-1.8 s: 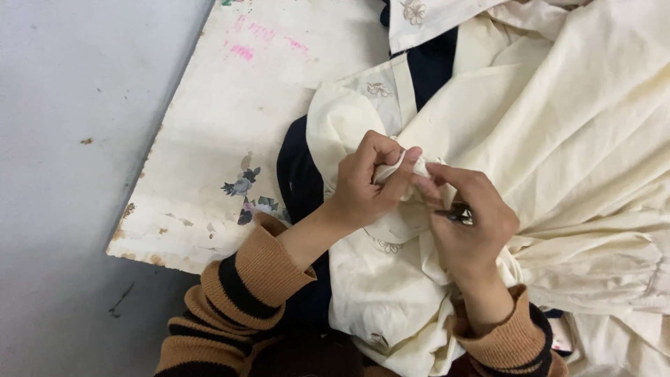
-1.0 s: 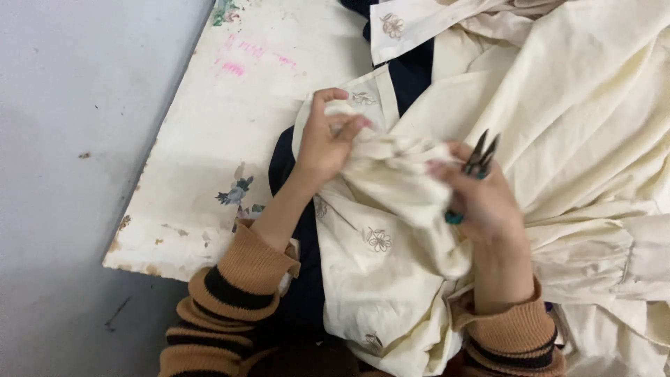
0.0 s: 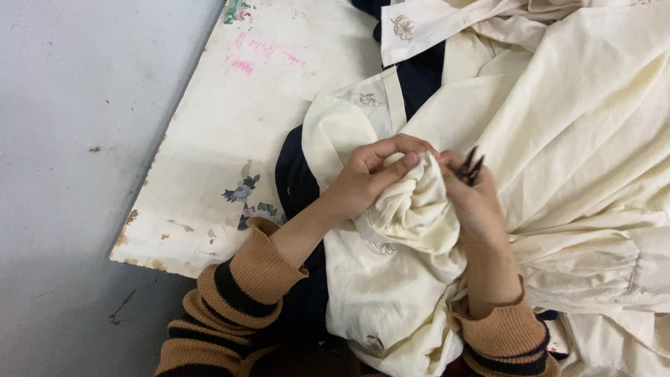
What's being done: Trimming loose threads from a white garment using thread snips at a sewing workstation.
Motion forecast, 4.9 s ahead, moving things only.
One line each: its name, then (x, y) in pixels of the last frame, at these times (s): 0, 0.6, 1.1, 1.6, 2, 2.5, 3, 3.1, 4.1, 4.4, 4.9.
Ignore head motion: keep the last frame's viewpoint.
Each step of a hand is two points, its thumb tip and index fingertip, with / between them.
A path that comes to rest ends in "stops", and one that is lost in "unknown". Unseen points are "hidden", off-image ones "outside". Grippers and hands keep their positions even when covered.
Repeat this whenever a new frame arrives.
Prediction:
cream embroidered shirt: (518, 188) (546, 130) (514, 142) (500, 173) (562, 198) (542, 189) (531, 183) (529, 185) (521, 153) (538, 173) (533, 187)
thread snips: (468, 171) (550, 189) (534, 210) (579, 176) (519, 168) (476, 175) (434, 194) (431, 199) (458, 191) (480, 190) (460, 108)
left hand: (419, 155)/(431, 154) (426, 159)/(423, 164) (389, 125)/(423, 134) (393, 126)/(409, 147) (425, 153)/(420, 141) (428, 157)/(425, 150) (394, 137)/(423, 161) (395, 136)/(432, 159) (403, 142)/(413, 169) (378, 129)/(386, 152) (417, 100)/(423, 101)
right hand: (427, 159)/(425, 162) (549, 158)/(527, 162) (512, 153)/(516, 151) (537, 140)/(535, 148) (480, 132)/(471, 144) (469, 171)/(457, 155) (416, 168)/(423, 157) (422, 165)/(422, 156) (428, 198)/(451, 176) (444, 171)/(451, 144) (425, 95)/(425, 94)

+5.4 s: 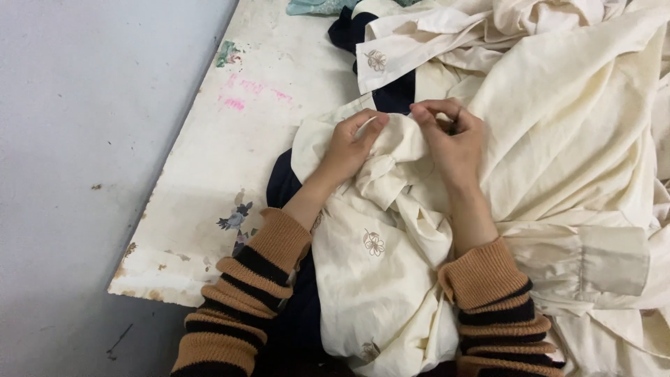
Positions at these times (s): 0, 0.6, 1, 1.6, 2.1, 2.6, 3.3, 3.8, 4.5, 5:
cream embroidered shirt: (508, 188) (495, 190) (490, 171) (473, 160) (472, 152) (471, 150) (420, 154) (437, 132) (439, 118) (418, 125)
thread snips: (450, 126) (411, 138) (422, 101) (416, 113) (408, 104) (405, 122) (415, 93) (476, 121) (467, 98) (470, 145)
left hand: (385, 115)/(395, 119) (375, 126)/(383, 127) (380, 95)/(384, 94) (378, 104)/(381, 106) (380, 97)/(381, 98) (373, 107)/(379, 111) (374, 99)/(378, 105) (425, 79)/(429, 102) (416, 79)/(422, 104) (406, 70)/(403, 88)
right hand: (412, 105)/(419, 100) (382, 144)/(390, 128) (390, 98)/(398, 84) (384, 104)/(388, 98) (385, 100)/(388, 100) (377, 112)/(383, 108) (414, 89)/(413, 84) (438, 104)/(445, 102) (469, 91)/(479, 92) (450, 114)/(459, 127)

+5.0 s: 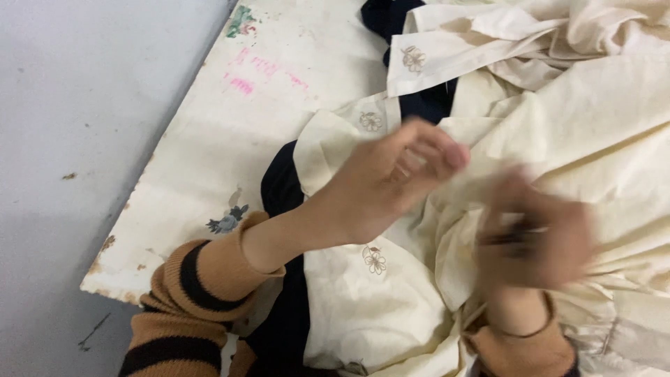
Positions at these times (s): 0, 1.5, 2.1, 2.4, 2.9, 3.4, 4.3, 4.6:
cream embroidered shirt: (461, 220) (570, 198) (524, 213) (544, 185) (526, 225) (533, 201) (623, 197) (641, 195)
thread snips: (516, 236) (496, 243) (607, 292) (541, 277) (641, 310) (495, 274) (542, 249) (549, 229)
left hand: (463, 159)/(445, 151) (466, 161)/(469, 152) (473, 174)/(487, 155) (480, 185)/(493, 160) (480, 190)/(488, 161) (467, 163)/(476, 146) (486, 196)/(492, 172) (492, 204)/(502, 181)
right hand: (498, 188)/(506, 206) (474, 233)/(438, 212) (506, 243)/(568, 223) (482, 207)/(523, 205) (578, 268)/(573, 261) (456, 239)/(431, 228) (492, 191)/(510, 183) (495, 191)/(511, 185)

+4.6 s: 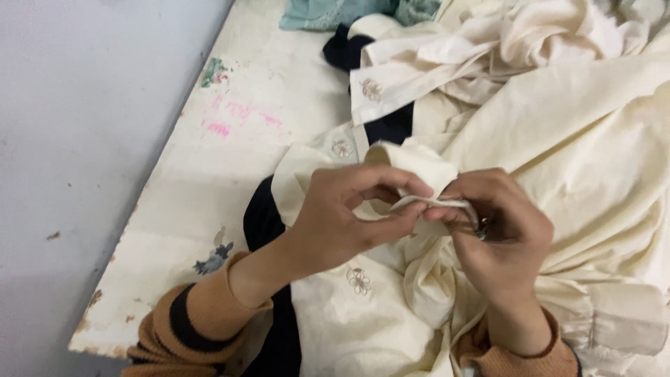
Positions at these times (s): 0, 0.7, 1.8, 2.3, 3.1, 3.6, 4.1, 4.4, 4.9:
cream embroidered shirt: (539, 188) (519, 204) (427, 234) (385, 246) (465, 226) (455, 249) (416, 249) (419, 242) (440, 236)
thread snips: (484, 227) (463, 193) hidden (551, 206) (515, 218) (659, 305) (595, 247) (525, 258) (532, 254)
left hand: (423, 213)/(428, 192) (411, 192)/(419, 187) (91, 97)/(64, 81) unknown
right hand: (436, 201)/(445, 193) (428, 187)/(426, 186) (612, 181)/(581, 183) (481, 244)/(477, 203) (481, 222)/(486, 176) (610, 299)/(606, 259) (529, 245)/(519, 208) (477, 261)/(480, 177) (513, 247)/(475, 196)

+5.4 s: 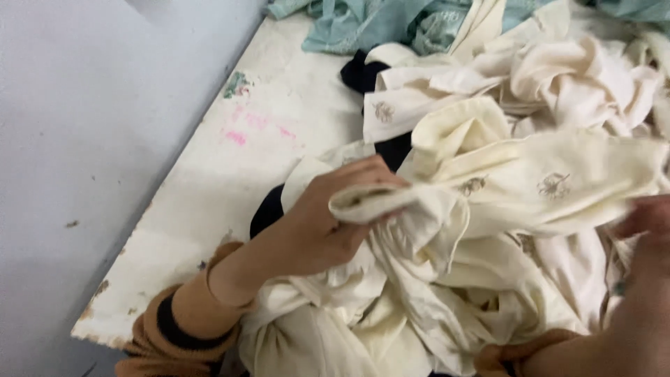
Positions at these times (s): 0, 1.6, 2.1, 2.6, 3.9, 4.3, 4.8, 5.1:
cream embroidered shirt: (429, 246) (417, 245) (450, 215) (445, 151) (473, 186) (460, 201) (445, 206) (447, 203)
thread snips: hidden (516, 279) (503, 225) (493, 184) (518, 309) (545, 301) (490, 283) (502, 278)
left hand: (386, 206)/(416, 195) (303, 132)/(312, 114) (259, 146)/(277, 133) (392, 189)/(412, 182) (405, 242)/(449, 262) (406, 248)/(416, 301) (406, 269)/(443, 297) (409, 266)/(456, 285)
right hand: (615, 224)/(588, 228) (458, 279)/(470, 246) unknown

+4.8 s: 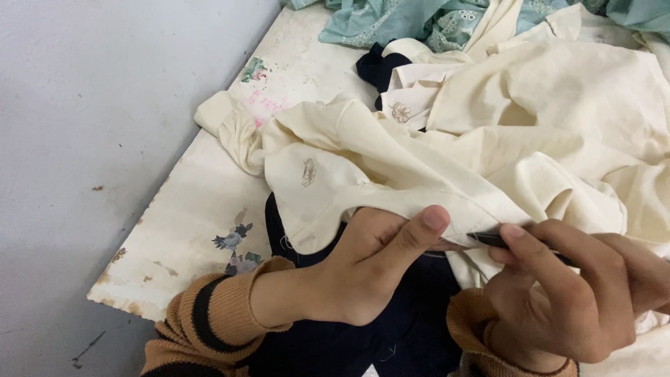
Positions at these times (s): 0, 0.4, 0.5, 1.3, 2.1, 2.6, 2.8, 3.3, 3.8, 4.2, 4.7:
cream embroidered shirt: (476, 168) (476, 168) (480, 169) (459, 155) (443, 164) (458, 173) (458, 163) (459, 163) (460, 158) (465, 164) (475, 177)
thread snips: (508, 243) (517, 241) (504, 239) (509, 238) (568, 248) (574, 247) (558, 221) (485, 243) (491, 205) (497, 220) (499, 276)
left hand: (443, 215)/(467, 251) (445, 214)/(478, 244) (448, 213)/(479, 248) (447, 201)/(386, 244) (425, 184)/(393, 243) (419, 190)/(435, 236) (439, 185)/(420, 232) (419, 160)/(447, 195) (414, 157)/(446, 181) (416, 172)/(450, 198) (416, 185)/(455, 212)
right hand: (519, 241)/(512, 231) (555, 227)/(536, 231) (524, 234)/(522, 231) (516, 234)/(530, 233) (567, 264)/(555, 255) (527, 249)/(519, 258) (505, 224)/(495, 207) (452, 227)/(484, 202) (502, 191)/(494, 187) (509, 200)/(497, 204) (463, 262)/(487, 223)

